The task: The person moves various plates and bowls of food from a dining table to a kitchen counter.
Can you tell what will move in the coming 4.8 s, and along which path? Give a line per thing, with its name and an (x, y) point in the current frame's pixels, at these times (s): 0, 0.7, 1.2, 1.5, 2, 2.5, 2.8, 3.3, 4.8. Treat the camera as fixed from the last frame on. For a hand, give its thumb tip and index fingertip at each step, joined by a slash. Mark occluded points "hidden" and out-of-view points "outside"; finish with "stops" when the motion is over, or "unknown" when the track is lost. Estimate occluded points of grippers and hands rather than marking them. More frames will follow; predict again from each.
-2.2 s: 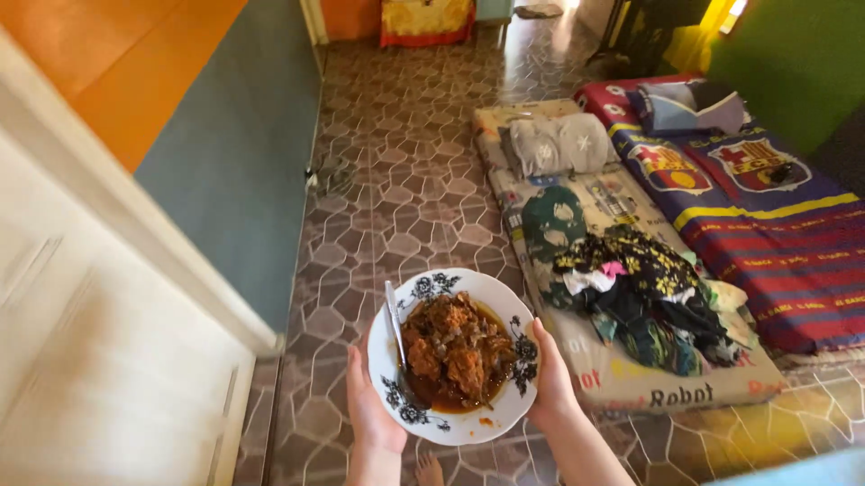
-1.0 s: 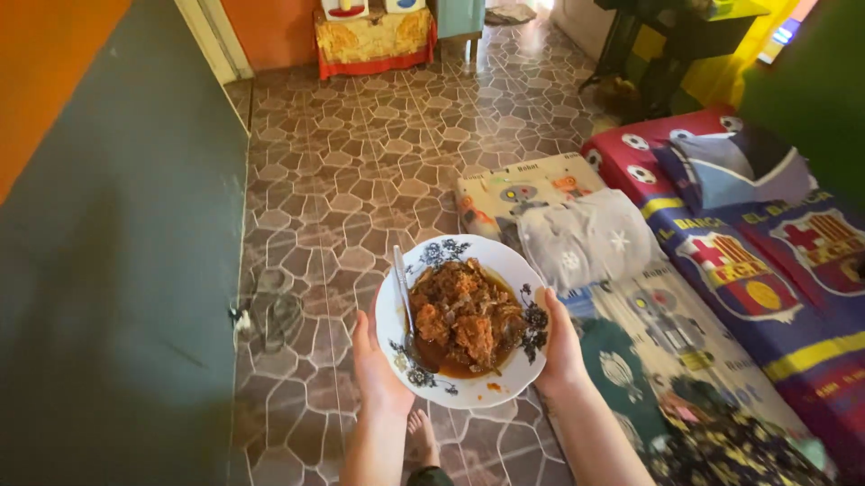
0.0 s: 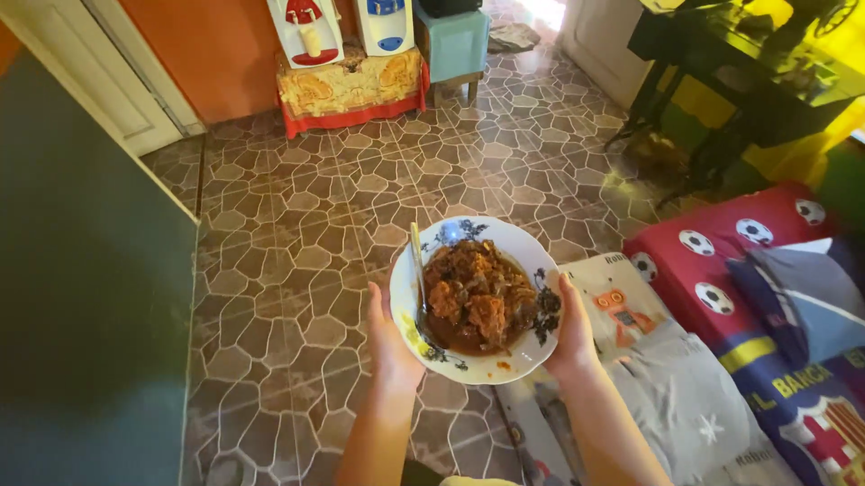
floral bowl of meat stew with spoon: (477, 300) (450, 58) outside outside outside outside outside outside outside
left hand: (372, 284)/(410, 263) (397, 69)/(422, 67) outside outside outside outside outside outside outside
right hand: (564, 278)/(521, 273) (512, 85)/(490, 88) (564, 9)/(549, 16) outside outside outside outside outside outside

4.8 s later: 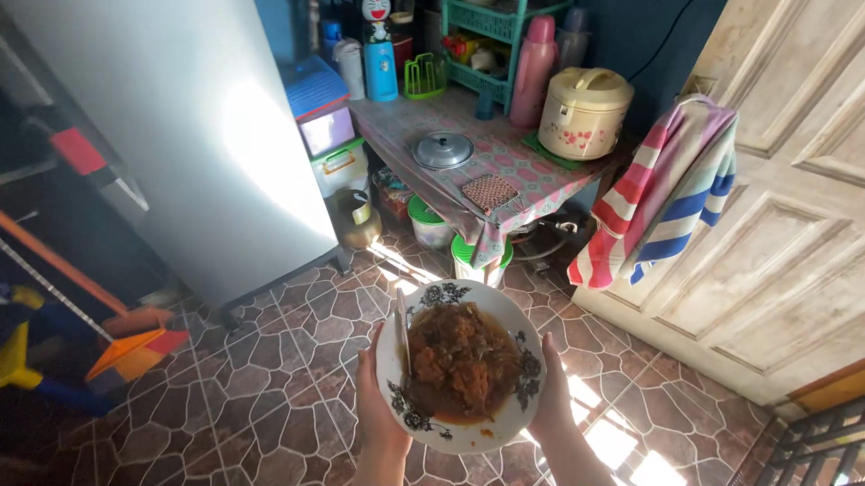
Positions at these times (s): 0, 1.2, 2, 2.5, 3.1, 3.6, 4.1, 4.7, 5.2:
floral bowl of meat stew with spoon: (459, 366) (487, 155) (493, 153) (491, 147) (491, 138) (498, 130) hidden hidden hidden
left hand: (361, 353)/(387, 322) (451, 163)/(465, 171) (469, 153)/(484, 161) (471, 148)/(484, 157) (477, 141)/(479, 140) (535, 144)/(546, 137) (634, 299)/(659, 315) outside outside
right hand: (550, 341)/(510, 338) (538, 184)/(518, 185) (534, 197)/(525, 208) (535, 188)/(525, 196) (534, 193)/(529, 197) (579, 237)/(580, 240) (631, 469)/(661, 469) outside unknown

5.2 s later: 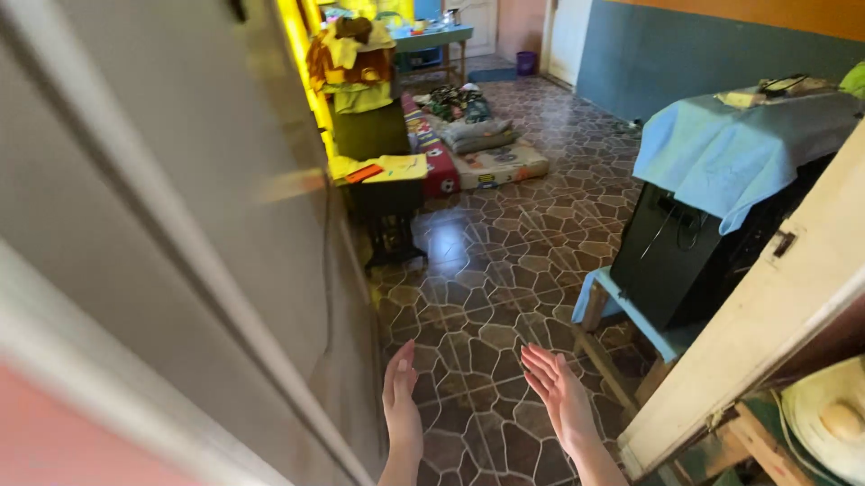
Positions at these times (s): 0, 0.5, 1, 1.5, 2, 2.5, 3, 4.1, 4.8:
left hand: (399, 359)/(408, 343) (455, 239)/(460, 234) (470, 182)/(474, 177) (486, 125)/(491, 123) (514, 94)/(517, 93) (531, 80)/(535, 82) (544, 63)/(548, 65) (572, 42)/(575, 44) (567, 27)/(568, 28)
right hand: (566, 354)/(531, 345) (583, 242)/(556, 245) (562, 169)/(542, 172) (561, 125)/(546, 129) (584, 86)/(571, 91) (599, 76)/(587, 81) (606, 63)/(597, 68) (616, 32)/(611, 35) (612, 26)/(608, 28)

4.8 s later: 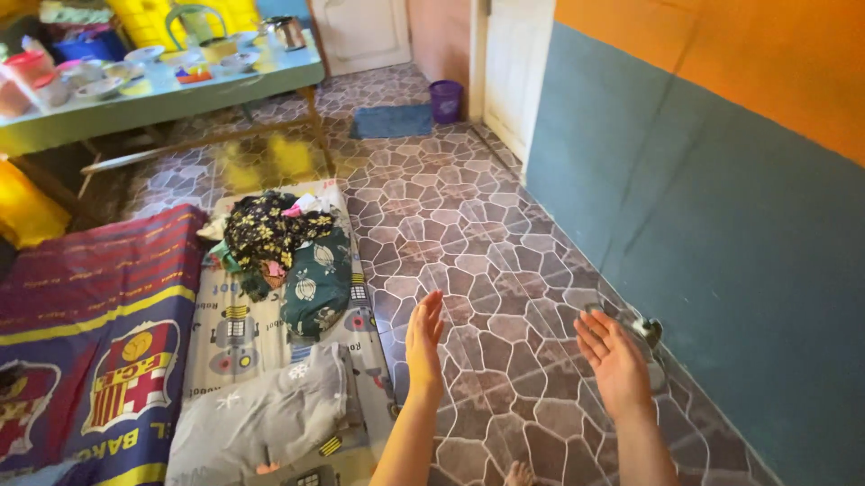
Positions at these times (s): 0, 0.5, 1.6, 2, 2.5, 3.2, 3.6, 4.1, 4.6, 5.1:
left hand: (418, 310)/(431, 292) (424, 208)/(430, 199) (369, 74)/(372, 74) (356, 45)/(358, 45) (328, 34)/(329, 35) (284, 20)/(283, 23) (269, 13)/(267, 16) (239, 20)/(239, 23) (192, 28)/(193, 32) (191, 24)/(194, 29)
right hand: (615, 328)/(595, 314) (552, 182)/(536, 181) (448, 70)/(440, 72) (420, 29)/(412, 32) (386, 18)/(380, 21) (329, 9)/(323, 13) (303, 0)/(298, 5) (274, 1)/(268, 5) (236, 9)/(230, 14) (233, 12)/(228, 17)

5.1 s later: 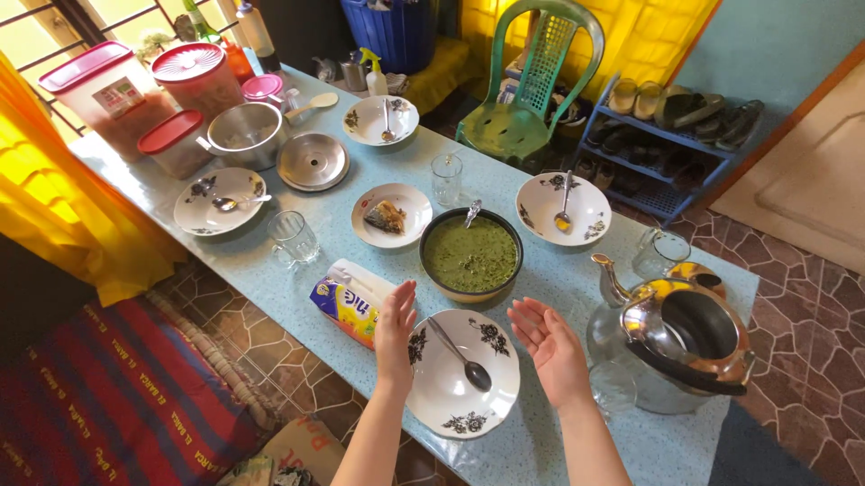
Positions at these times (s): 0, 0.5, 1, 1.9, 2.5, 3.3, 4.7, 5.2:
white bowl with a piece of fish: (391, 216) (391, 216) (391, 216) (399, 218) (395, 218) (462, 228) hidden hidden
left hand: (390, 298)/(406, 282) (401, 288)/(417, 275) (385, 235)/(402, 227) (361, 191)/(369, 194) (357, 200)/(367, 201) (412, 179)/(442, 176) unknown
right hand: (552, 311)/(529, 300) (564, 309)/(542, 298) (519, 276)/(504, 267) (433, 240)/(430, 235) (431, 230)/(429, 225) (529, 261)/(518, 253) unknown

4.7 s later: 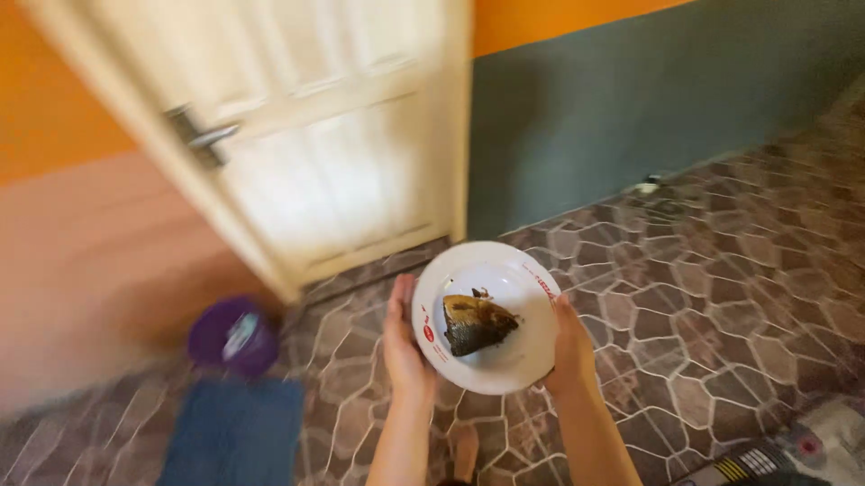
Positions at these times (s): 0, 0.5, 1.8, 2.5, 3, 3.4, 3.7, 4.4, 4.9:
white bowl with a piece of fish: (488, 317) (668, 208) outside outside outside outside outside outside outside
left hand: (390, 304)/(403, 276) (506, 143)/(522, 136) outside outside outside outside outside outside outside
right hand: (568, 296)/(542, 294) (749, 228)/(734, 218) outside outside outside outside outside outside outside

